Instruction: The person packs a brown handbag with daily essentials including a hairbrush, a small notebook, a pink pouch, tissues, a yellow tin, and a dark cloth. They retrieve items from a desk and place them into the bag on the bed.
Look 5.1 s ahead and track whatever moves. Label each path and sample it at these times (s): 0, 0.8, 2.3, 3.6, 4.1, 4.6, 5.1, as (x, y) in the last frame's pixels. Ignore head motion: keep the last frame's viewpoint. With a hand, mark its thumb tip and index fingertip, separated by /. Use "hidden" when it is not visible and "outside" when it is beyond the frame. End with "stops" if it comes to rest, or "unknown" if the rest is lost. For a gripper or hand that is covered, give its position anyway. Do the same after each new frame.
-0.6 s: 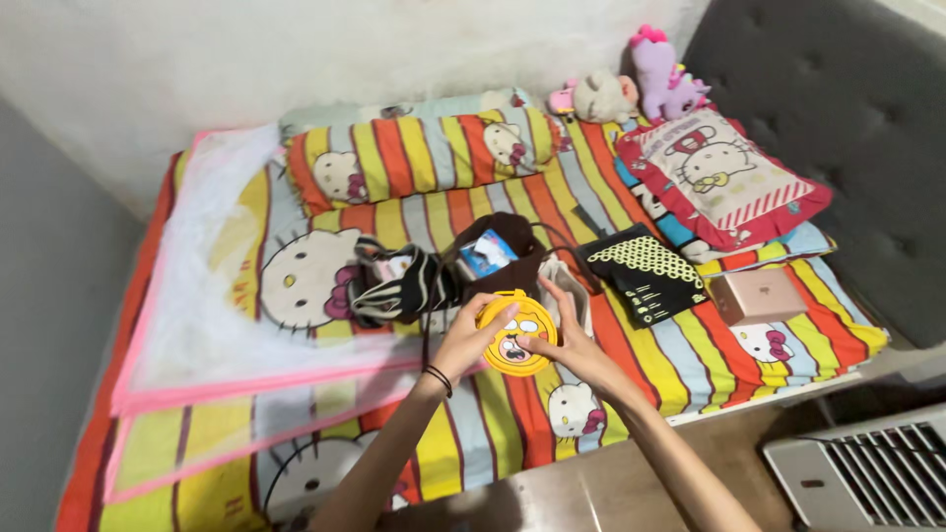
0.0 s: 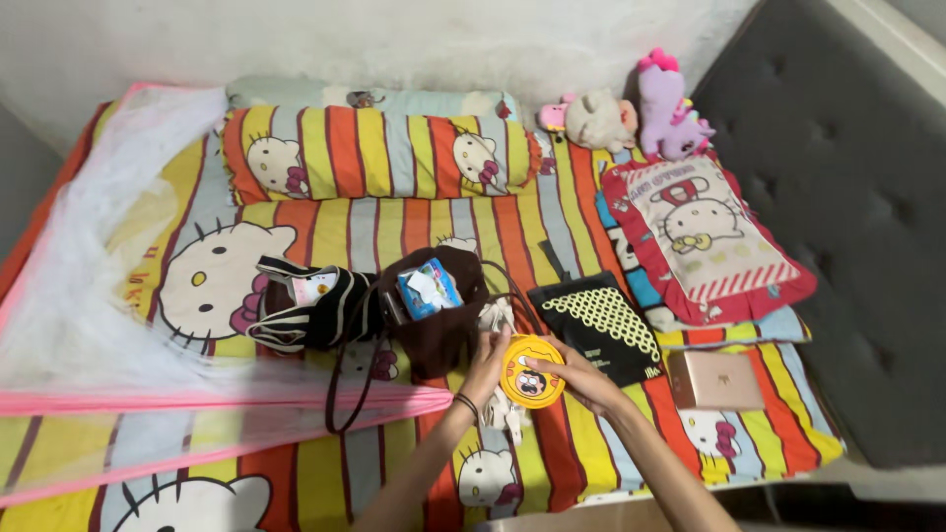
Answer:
round yellow cartoon tin: (532, 371) (493, 319) (429, 330) stops
brown handbag: (436, 313) (422, 292) (428, 307) hidden hidden hidden hidden
left hand: (506, 330)/(504, 333) (440, 319)/(436, 315) (422, 360)/(414, 334) outside unknown
right hand: (529, 362)/(526, 348) (493, 297)/(490, 290) (440, 309)/(433, 292) outside unknown

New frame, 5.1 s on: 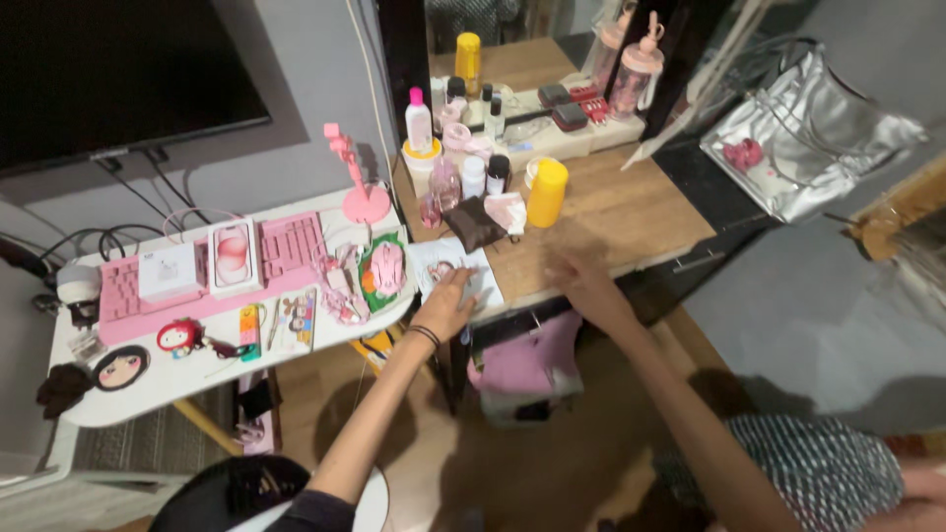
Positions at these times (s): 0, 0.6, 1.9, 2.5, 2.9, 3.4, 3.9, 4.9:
dark brown folded cloth: (473, 223) (478, 229) (526, 258) outside outside hidden hidden hidden
left hand: (475, 301)/(475, 272) (474, 240)/(460, 241) (521, 260)/(524, 252) (722, 518)/(727, 505) outside unknown
right hand: (553, 280)/(558, 260) (490, 229)/(500, 233) (531, 263)/(532, 251) outside outside unknown

